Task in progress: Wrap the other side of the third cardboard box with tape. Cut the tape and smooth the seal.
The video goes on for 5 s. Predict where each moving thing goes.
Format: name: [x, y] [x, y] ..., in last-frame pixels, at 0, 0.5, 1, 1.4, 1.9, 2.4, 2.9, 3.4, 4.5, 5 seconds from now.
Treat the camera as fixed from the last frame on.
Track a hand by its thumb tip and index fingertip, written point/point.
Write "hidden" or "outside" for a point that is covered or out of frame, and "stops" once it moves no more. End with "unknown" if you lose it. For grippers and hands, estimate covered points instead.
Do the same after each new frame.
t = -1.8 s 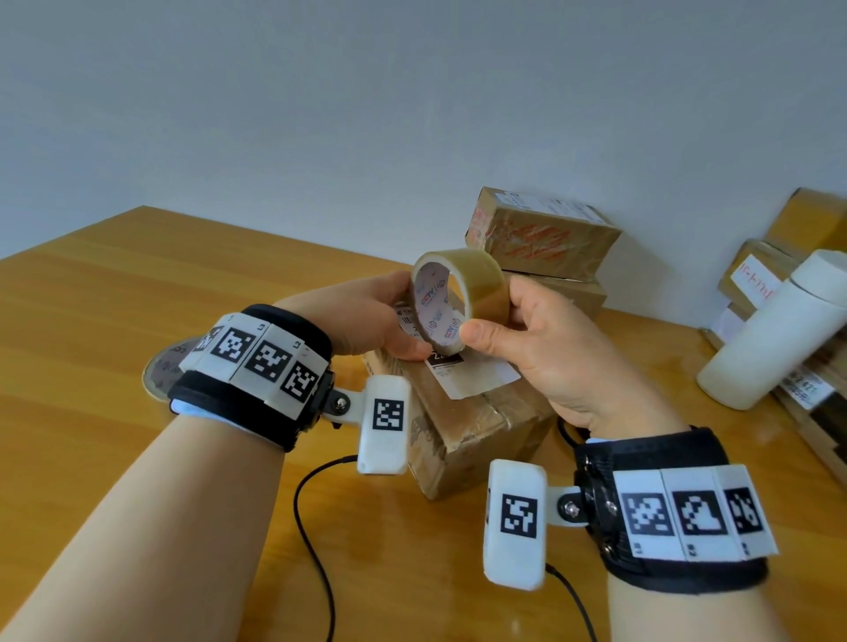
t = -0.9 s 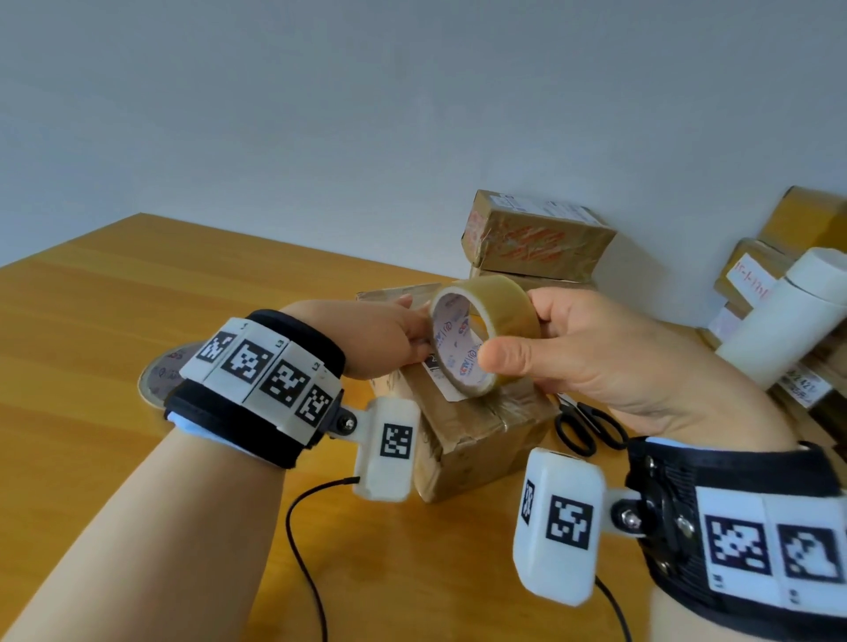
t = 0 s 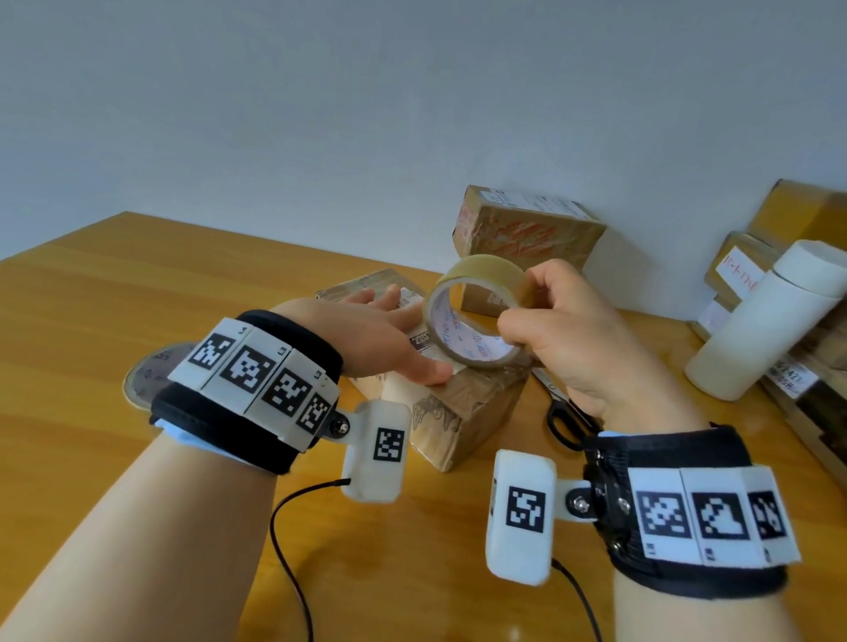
roll of clear yellowish packing tape: [480, 311] [485, 311] [469, 294] [477, 302] [471, 296] [471, 296] [471, 296] [484, 292] [465, 265] [455, 262]
long cardboard box with white shipping label: [439, 381] [432, 380] [439, 383] [432, 385] [430, 378] [432, 389] [441, 414] stops
black-handled scissors: [564, 406] [564, 406] [564, 406] [564, 406] [564, 406] [555, 418] [583, 423] [758, 484] [577, 415] [613, 417]
left hand: [454, 372]/[432, 305] [461, 358]/[459, 323] [460, 340]/[417, 350] [407, 335]/[431, 333] [384, 329]/[412, 326] [410, 359]/[418, 336] [419, 386]/[411, 339] [473, 333]/[488, 298] [456, 301]/[484, 281] [456, 283]/[480, 269]
right hand: [493, 330]/[500, 296] [481, 329]/[498, 303] [502, 301]/[508, 305] [497, 335]/[507, 358] [583, 362]/[569, 359] [550, 421]/[564, 415] [570, 405]/[579, 403] [587, 485]/[595, 413] [519, 415]/[523, 383] [575, 400]/[592, 384]

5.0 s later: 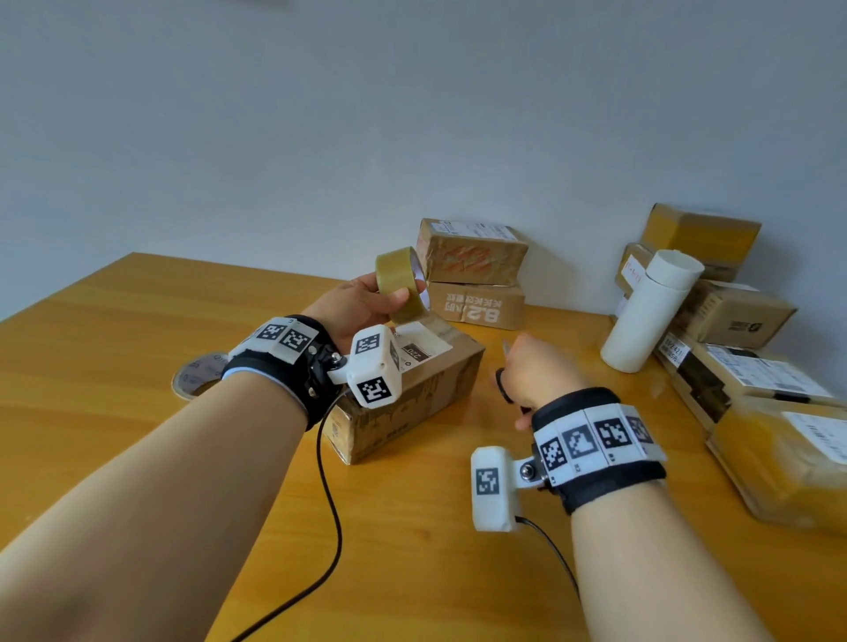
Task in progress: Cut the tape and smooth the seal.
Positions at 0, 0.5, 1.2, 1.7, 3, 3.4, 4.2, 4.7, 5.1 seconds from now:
roll of clear yellowish packing tape: [401, 283] [403, 284] [408, 293] [416, 301] [542, 394] stops
long cardboard box with white shipping label: [408, 384] [408, 384] [408, 384] [408, 384] [409, 368] [405, 377] [417, 401] [402, 407] [407, 408]
black-handled scissors: [506, 375] [490, 456] stops
left hand: [407, 296]/[422, 286] [410, 298]/[424, 288] [405, 301]/[408, 302] [428, 343]/[410, 341] [402, 396]/[377, 317] [399, 403]/[376, 320] [375, 427]/[350, 301] [380, 425]/[355, 305] [383, 428]/[374, 303]
right hand: [500, 374]/[514, 362] [445, 357]/[446, 356] [450, 316]/[442, 334] [442, 315]/[439, 342] [377, 347]/[369, 336] [393, 344]/[415, 322] [357, 354]/[366, 353] [365, 370]/[351, 347] [396, 375]/[379, 352]

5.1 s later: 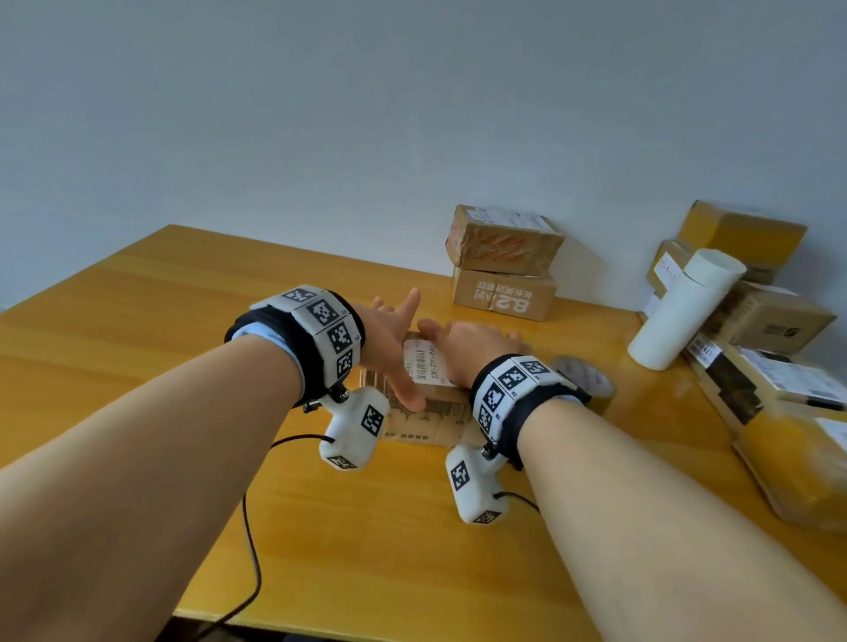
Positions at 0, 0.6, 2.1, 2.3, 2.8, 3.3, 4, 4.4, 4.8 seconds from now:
long cardboard box with white shipping label: [443, 392] [470, 397] [429, 345] [460, 339] [476, 415] [415, 410] [469, 416] [469, 410] [477, 348]
left hand: [425, 409]/[416, 287] [465, 427]/[455, 302] [456, 328]/[424, 174] [454, 319]/[418, 183] [391, 468]/[393, 332] [358, 458]/[382, 332] [476, 477]/[473, 341] [504, 463]/[490, 327] [501, 366]/[462, 216]
right hand: [434, 359]/[416, 336] [475, 355]/[465, 331] [428, 216]/[429, 247] [466, 186]/[433, 250] [396, 332]/[397, 336] [445, 340]/[452, 355] [511, 337]/[509, 353] [530, 324]/[507, 352] [515, 220]/[501, 237]

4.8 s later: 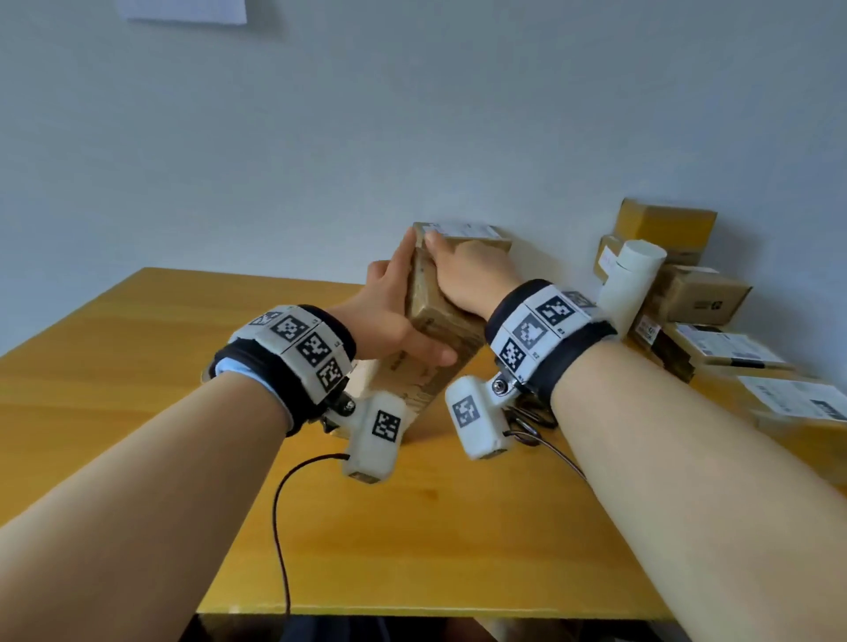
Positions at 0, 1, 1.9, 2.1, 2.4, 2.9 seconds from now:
long cardboard box with white shipping label: [421, 344] [379, 351] [394, 366] [391, 361] [397, 346] [378, 319]
left hand: [445, 358]/[401, 234] [350, 307]/[347, 277] [345, 380]/[340, 342] [345, 337]/[320, 361] [371, 356]/[347, 354] [350, 319]/[336, 319]
right hand: [445, 233]/[440, 248] [391, 304]/[412, 338] [411, 363]/[446, 343] [415, 340]/[465, 297] [440, 331]/[470, 315] [420, 310]/[436, 319]

